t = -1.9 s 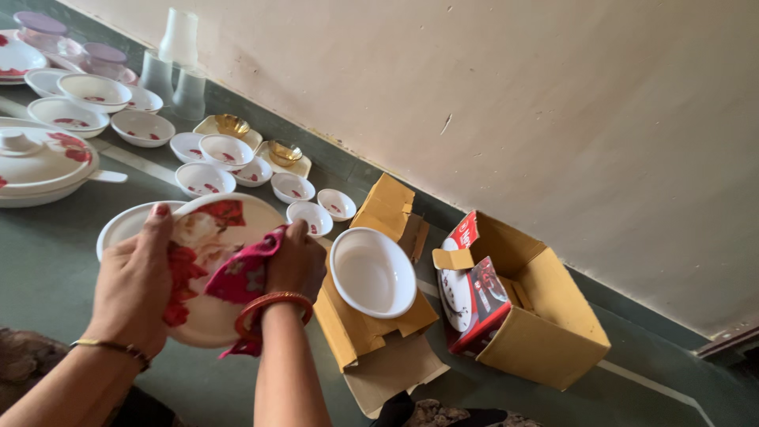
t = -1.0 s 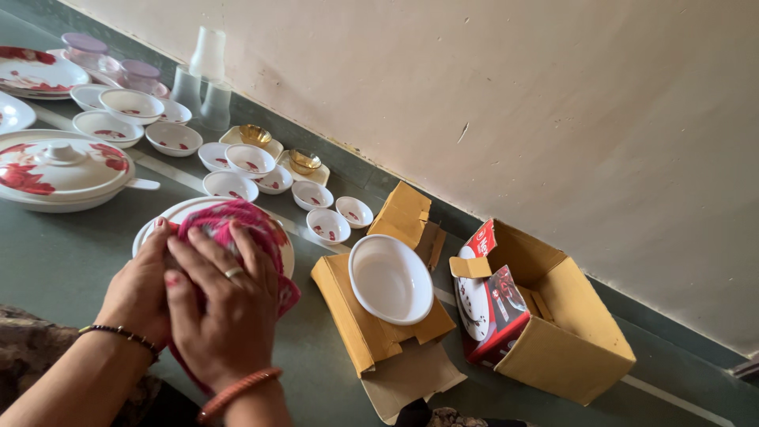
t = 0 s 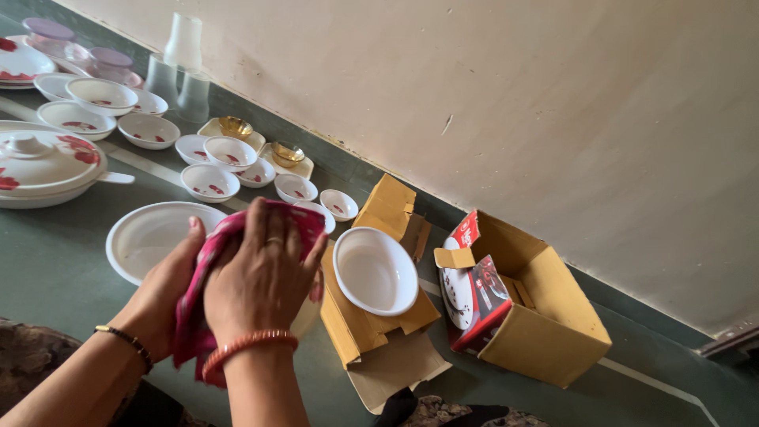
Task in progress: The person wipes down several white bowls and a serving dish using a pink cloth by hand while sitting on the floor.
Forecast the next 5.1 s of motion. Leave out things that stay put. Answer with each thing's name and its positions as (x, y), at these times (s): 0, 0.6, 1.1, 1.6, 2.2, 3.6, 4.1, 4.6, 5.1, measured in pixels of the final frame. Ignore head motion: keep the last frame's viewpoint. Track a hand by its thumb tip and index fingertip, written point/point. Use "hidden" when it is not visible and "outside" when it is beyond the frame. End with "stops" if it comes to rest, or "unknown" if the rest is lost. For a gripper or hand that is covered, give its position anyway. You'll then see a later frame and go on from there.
white floral serving dish lid: (251, 282) (223, 240) (233, 263) (271, 291) (231, 278) (231, 238) (218, 237) (224, 293) (201, 259)
pink patterned cloth: (219, 273) (183, 270) (265, 277) (306, 292) (232, 270) (212, 233) (243, 289) (294, 275) (231, 226)
left hand: (191, 223)/(237, 247) (144, 217)/(188, 218) (182, 216)/(215, 227) (199, 235)/(238, 231) (172, 223)/(205, 235) (158, 221)/(189, 216) (149, 206)/(194, 204) (156, 212)/(206, 230) (117, 213)/(147, 220)
right hand: (225, 233)/(250, 198) (198, 287)/(163, 259) (292, 251)/(282, 219) (203, 252)/(189, 221) (282, 215)/(286, 223) (170, 261)/(170, 226) (263, 248)/(268, 226) (187, 227)/(187, 203) (179, 226)/(174, 206)

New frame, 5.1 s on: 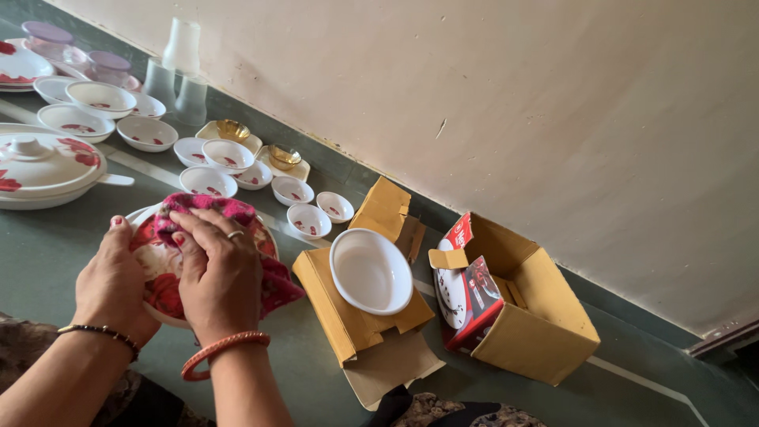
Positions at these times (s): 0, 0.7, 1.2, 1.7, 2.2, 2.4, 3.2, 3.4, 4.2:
white floral serving dish lid: (199, 263) (199, 260) (196, 258) (202, 239) (207, 261) (205, 266) (222, 268) (226, 286) (207, 264)
pink patterned cloth: (231, 231) (219, 225) (205, 261) (212, 239) (201, 254) (191, 253) (257, 292) (267, 301) (236, 249)
left hand: (116, 218)/(146, 224) (119, 213)/(159, 224) (130, 211)/(161, 223) (139, 202)/(169, 207) (129, 214)/(145, 224) (127, 211)/(136, 231) (181, 208)/(211, 231) (184, 218)/(213, 232) (138, 226)/(168, 234)
right hand: (181, 231)/(176, 211) (204, 250)/(190, 221) (215, 224)/(229, 219) (202, 241)/(204, 214) (152, 252)/(159, 216) (144, 282)/(143, 237) (277, 239)/(276, 247) (285, 251)/(285, 258) (182, 236)/(191, 221)

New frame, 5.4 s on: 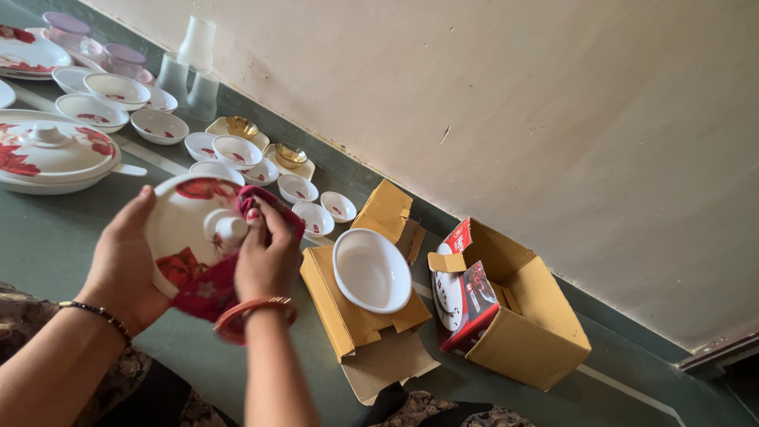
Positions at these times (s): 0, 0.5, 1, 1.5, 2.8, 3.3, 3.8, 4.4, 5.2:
white floral serving dish lid: (206, 237) (229, 259) (216, 252) (239, 235) (223, 225) (218, 224) (216, 223) (221, 230) (223, 230)
pink patterned cloth: (231, 270) (271, 248) (262, 261) (253, 218) (219, 253) (204, 265) (183, 248) (228, 242) (179, 255)
left hand: (143, 187)/(193, 188) (137, 188)/(217, 205) (152, 189)/(201, 207) (190, 193)/(210, 222) (164, 184)/(214, 185) (159, 182)/(222, 191) (112, 177)/(186, 180) (145, 187)/(215, 195) (138, 182)/(186, 187)
right hand: (260, 212)/(262, 195) (167, 207)/(168, 197) (242, 191)/(248, 208) (239, 206)/(255, 193) (201, 249)/(214, 220) (241, 214)/(264, 193) (188, 250)/(153, 217) (209, 247)/(210, 223) (183, 244)/(172, 212)

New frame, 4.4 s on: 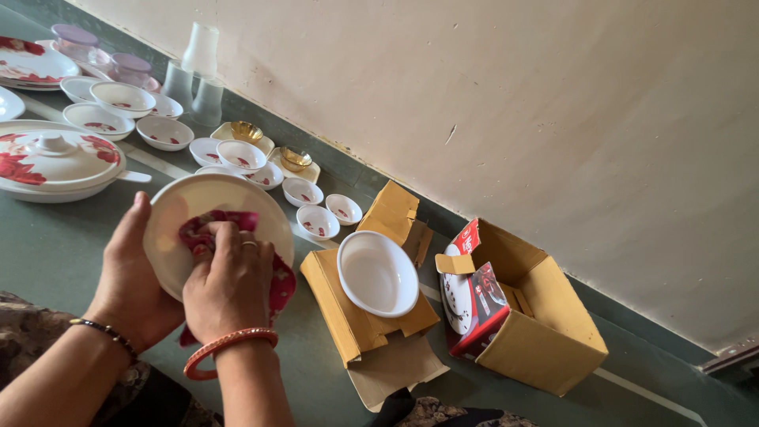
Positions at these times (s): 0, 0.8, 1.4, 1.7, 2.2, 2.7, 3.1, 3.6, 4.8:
white floral serving dish lid: (218, 237) (222, 237) (220, 232) (216, 233) (211, 232) (244, 243) (203, 234) (216, 234) (225, 236)
pink patterned cloth: (225, 249) (174, 264) (200, 256) (199, 263) (200, 260) (217, 243) (225, 250) (223, 236) (203, 298)
left hand: (139, 195)/(212, 201) (135, 190)/(184, 194) (137, 193)/(206, 200) (141, 194)/(204, 203) (134, 192)/(197, 197) (169, 205)/(219, 212) (122, 195)/(193, 193) (138, 191)/(205, 192) (150, 201)/(206, 207)
right hand: (206, 254)/(207, 230) (179, 252)/(167, 219) (203, 253)/(204, 230) (211, 255)/(214, 225) (200, 259)/(215, 233) (219, 230)/(218, 184) (223, 267)/(205, 250) (213, 265)/(206, 233) (210, 239)/(221, 229)

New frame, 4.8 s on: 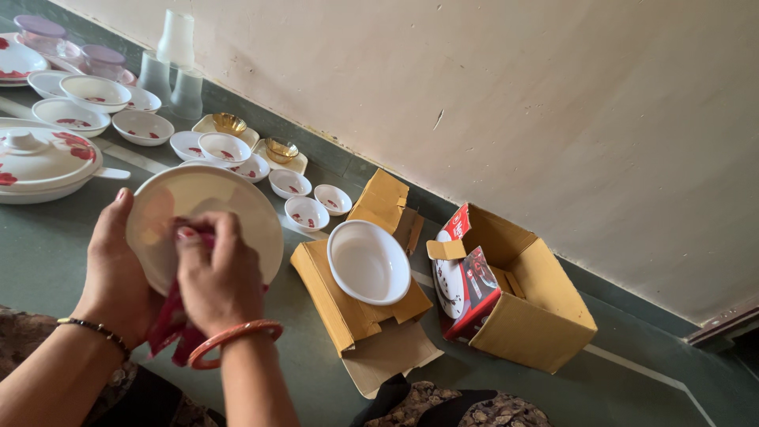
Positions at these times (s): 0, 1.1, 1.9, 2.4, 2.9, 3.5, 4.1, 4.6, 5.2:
white floral serving dish lid: (204, 232) (180, 238) (219, 251) (252, 259) (230, 252) (242, 250) (224, 253) (228, 267) (218, 257)
pink patterned cloth: (184, 297) (195, 247) (228, 260) (261, 263) (255, 259) (244, 262) (244, 273) (264, 287) (236, 271)
left hand: (121, 199)/(183, 203) (91, 196)/(169, 199) (195, 227)/(225, 226) (201, 227)/(248, 228) (153, 208)/(214, 227) (168, 226)/(231, 231) (167, 228)/(212, 224) (183, 237)/(228, 235) (165, 230)/(212, 224)
right hand: (187, 236)/(199, 225) (103, 225)/(158, 216) (220, 289)/(200, 249) (246, 276)/(230, 248) (249, 284)/(222, 259) (231, 277)/(221, 259) (189, 304)/(219, 255) (230, 273)/(240, 232) (205, 295)/(210, 264)

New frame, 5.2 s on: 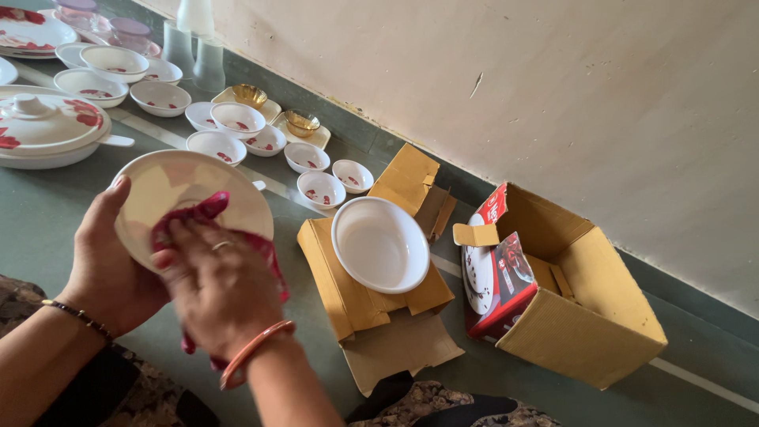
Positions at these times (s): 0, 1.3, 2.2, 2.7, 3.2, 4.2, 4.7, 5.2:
white floral serving dish lid: (194, 216) (196, 214) (209, 220) (185, 209) (221, 242) (240, 256) (219, 238) (201, 211)
pink patterned cloth: (208, 231) (193, 244) (205, 244) (222, 239) (261, 229) (221, 301) (191, 313) (185, 240)
left hand: (123, 177)/(193, 179) (122, 170)/(194, 184) (195, 196)/(230, 218) (115, 171)/(184, 173) (169, 187)/(228, 194) (193, 211)/(240, 219) (154, 186)/(220, 197) (96, 147)/(180, 167)
right hand: (160, 254)/(181, 222) (196, 309)/(176, 232) (204, 263)/(205, 239) (202, 272)/(206, 247) (241, 258)/(235, 229) (231, 232)/(236, 198) (233, 230)/(242, 213) (139, 223)/(135, 195)

